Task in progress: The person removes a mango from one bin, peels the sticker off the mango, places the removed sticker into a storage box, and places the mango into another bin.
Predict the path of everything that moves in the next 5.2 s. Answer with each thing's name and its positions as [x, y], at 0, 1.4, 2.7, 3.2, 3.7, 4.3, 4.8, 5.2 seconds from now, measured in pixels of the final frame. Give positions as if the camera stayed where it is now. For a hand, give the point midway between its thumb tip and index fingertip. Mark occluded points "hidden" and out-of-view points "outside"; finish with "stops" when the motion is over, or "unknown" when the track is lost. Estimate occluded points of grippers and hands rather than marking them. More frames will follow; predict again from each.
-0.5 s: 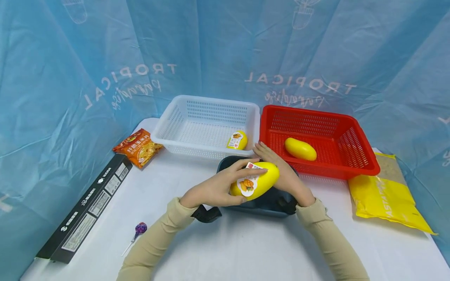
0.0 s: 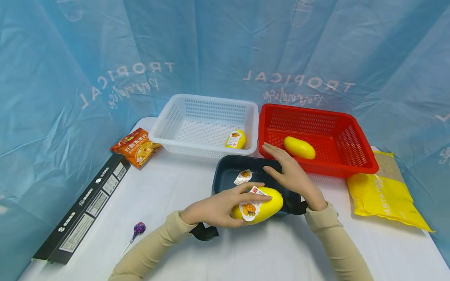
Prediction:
yellow mango: [257, 205] [256, 237] [250, 236] [251, 236] [253, 234] stops
white fruit sticker: [251, 207] [252, 236] [248, 234] [249, 234] [252, 232] stops
left hand: [253, 210] [252, 237] [244, 231] [243, 233] [243, 232] [254, 220] [257, 217] [259, 220]
right hand: [258, 159] [269, 185] [265, 221] [258, 230] stops

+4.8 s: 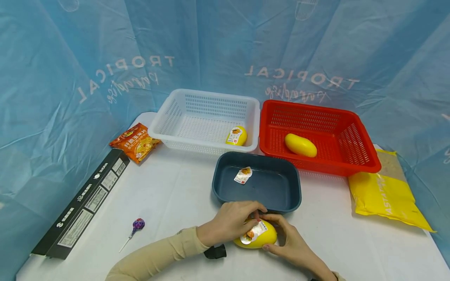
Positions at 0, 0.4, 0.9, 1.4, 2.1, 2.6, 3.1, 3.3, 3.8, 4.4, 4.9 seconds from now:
white fruit sticker: [253, 231] [254, 233] [256, 232] [258, 231] [263, 194] [261, 192] [247, 192] [246, 192] [250, 192] stops
left hand: [257, 216] [259, 219] [258, 221] [258, 216] [252, 186] [251, 185] [244, 185] [244, 185] [249, 185] [253, 187] [257, 177]

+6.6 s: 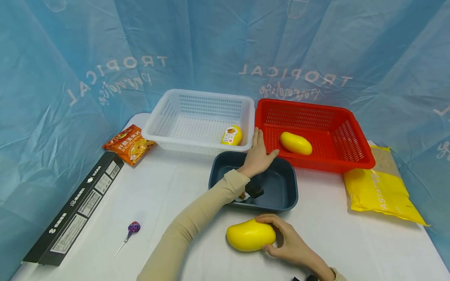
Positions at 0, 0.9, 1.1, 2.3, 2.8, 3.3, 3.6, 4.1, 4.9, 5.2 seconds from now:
yellow mango: [251, 236] [250, 236] [254, 232] [302, 166] [302, 149] [297, 141] [296, 142] [286, 149] stops
right hand: [253, 231] [252, 233] [257, 229] [307, 169] [304, 152] [298, 140] [296, 139] [295, 139] stops

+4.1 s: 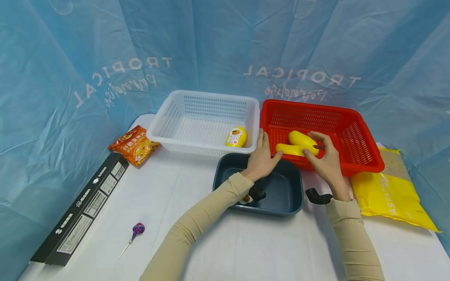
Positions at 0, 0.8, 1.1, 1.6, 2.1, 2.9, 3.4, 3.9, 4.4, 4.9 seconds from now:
left hand: [269, 142] [268, 143] [268, 147] [264, 148] [248, 133] [231, 120] [236, 122] [233, 125] [232, 126] [235, 132]
right hand: [301, 141] [302, 143] [299, 144] [290, 149] [256, 160] [241, 156] [237, 151] [238, 144] stops

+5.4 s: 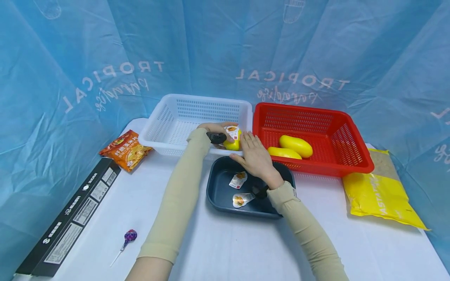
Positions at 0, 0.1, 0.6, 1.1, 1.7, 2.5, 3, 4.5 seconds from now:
yellow mango: [232, 139] [235, 135] [233, 133] [226, 128] [223, 128] [224, 135] [233, 154] [253, 211]
white fruit sticker: [232, 132] [234, 127] [233, 127] [225, 122] [223, 122] [225, 129] [232, 148] [253, 209]
left hand: [230, 132] [231, 131] [233, 129] [227, 122] [223, 122] [225, 129] [233, 148] [255, 209]

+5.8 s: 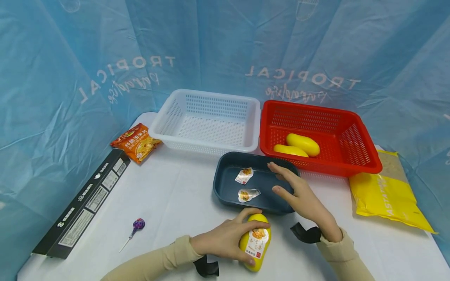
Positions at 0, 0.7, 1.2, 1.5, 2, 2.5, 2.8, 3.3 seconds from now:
white fruit sticker: [257, 242] [260, 240] [251, 237] [251, 234] [252, 235] [250, 237] stops
left hand: [258, 242] [258, 238] [248, 233] [243, 231] [242, 233] [238, 222] [242, 228] [244, 225]
right hand: [265, 176] [261, 209] [258, 219] [252, 225] [244, 234] [241, 235] stops

